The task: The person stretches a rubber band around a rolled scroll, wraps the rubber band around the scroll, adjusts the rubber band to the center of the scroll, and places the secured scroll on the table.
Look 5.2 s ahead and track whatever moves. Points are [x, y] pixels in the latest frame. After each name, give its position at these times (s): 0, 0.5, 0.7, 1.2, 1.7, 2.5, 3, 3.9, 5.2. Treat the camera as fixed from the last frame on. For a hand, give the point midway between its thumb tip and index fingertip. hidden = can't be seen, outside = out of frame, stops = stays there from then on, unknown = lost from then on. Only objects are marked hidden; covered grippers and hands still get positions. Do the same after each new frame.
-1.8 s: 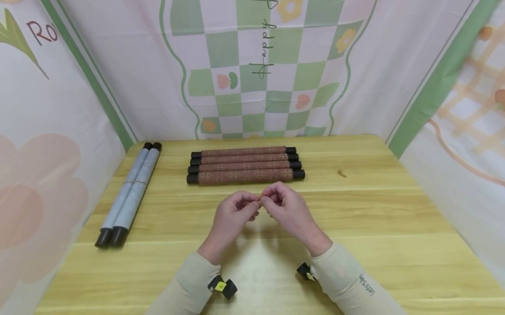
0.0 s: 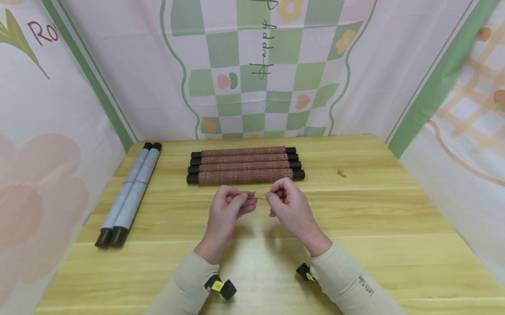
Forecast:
left hand: [254, 194] [256, 195] [258, 196] [263, 195] [267, 195] [263, 194] [264, 195] [254, 192] [270, 203]
right hand: [279, 194] [276, 199] [272, 200] [265, 197] [273, 192] [267, 197] [269, 198] [282, 188] [280, 191]

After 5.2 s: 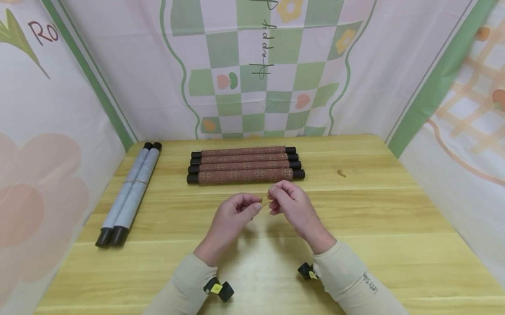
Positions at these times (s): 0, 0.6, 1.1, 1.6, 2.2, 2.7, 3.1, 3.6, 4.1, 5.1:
reddish-brown double-rolled scroll: [245, 172] [245, 172] [245, 172] [245, 172] [245, 172] [246, 171] [246, 171] [245, 173] [243, 180] [241, 189]
thin tan rubber band: [264, 201] [267, 199] [272, 201] [280, 195] [282, 199] [279, 200] stops
left hand: [270, 202] [278, 208] [278, 202] [268, 191] [262, 174] [260, 171] [259, 172] [258, 173] [256, 180] [262, 191]
right hand: [281, 191] [283, 185] [281, 181] [286, 182] [288, 189] [284, 191] stops

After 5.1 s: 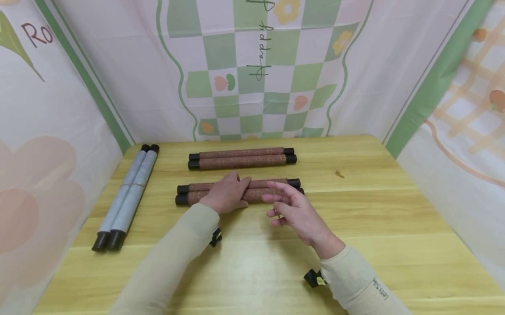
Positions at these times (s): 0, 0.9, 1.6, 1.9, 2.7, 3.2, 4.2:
reddish-brown double-rolled scroll: [239, 192] [240, 193] [237, 194] [230, 197] [238, 201] [239, 204] [240, 206]
thin tan rubber band: [276, 202] [278, 201] [292, 189] [300, 188] [293, 198] [292, 200] [296, 199]
left hand: [261, 192] [267, 198] [262, 198] [258, 198] [266, 203] [275, 206] [289, 208]
right hand: [282, 193] [282, 191] [298, 185] [309, 181] [297, 198] [296, 201] [297, 203]

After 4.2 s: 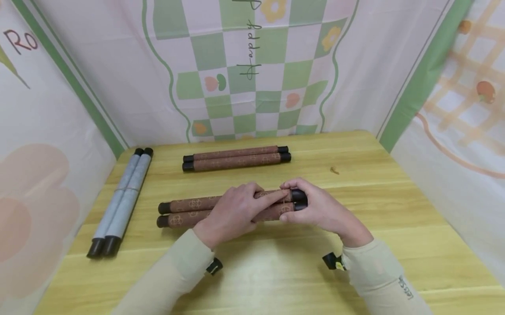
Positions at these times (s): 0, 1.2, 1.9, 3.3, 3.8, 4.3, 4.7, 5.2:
reddish-brown double-rolled scroll: [233, 207] [231, 204] [229, 205] [228, 204] [222, 198] [224, 190] [232, 192] [234, 194]
thin tan rubber band: [290, 198] [279, 193] [274, 194] [272, 192] [267, 192] [263, 183] [272, 185] [274, 187]
left hand: [283, 207] [270, 193] [270, 192] [271, 192] [262, 183] [258, 178] [263, 181] [266, 186]
right hand: [291, 201] [288, 208] [281, 219] [287, 237] [298, 246] [318, 220] [321, 201] [312, 180]

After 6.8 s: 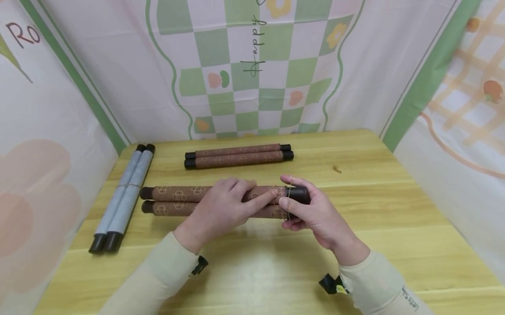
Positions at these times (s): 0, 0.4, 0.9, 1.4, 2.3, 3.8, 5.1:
reddish-brown double-rolled scroll: [224, 201] [224, 202] [223, 206] [221, 209] [214, 211] [214, 216] [220, 220]
thin tan rubber band: [286, 202] [285, 204] [283, 205] [281, 203] [275, 200] [274, 205] hidden
left hand: [276, 195] [278, 200] [278, 200] [278, 204] [270, 202] [270, 209] [274, 211]
right hand: [292, 189] [288, 195] [287, 203] [289, 199] [296, 198] [287, 204] [281, 214]

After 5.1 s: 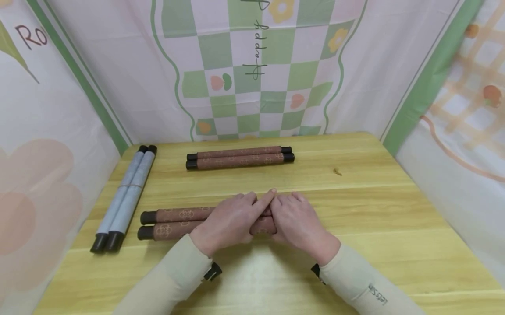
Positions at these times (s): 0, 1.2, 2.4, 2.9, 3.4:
reddish-brown double-rolled scroll: [221, 221] [240, 216] stops
left hand: [275, 212] [234, 216] stops
right hand: [281, 216] [295, 218] [298, 214] [304, 217] [300, 216]

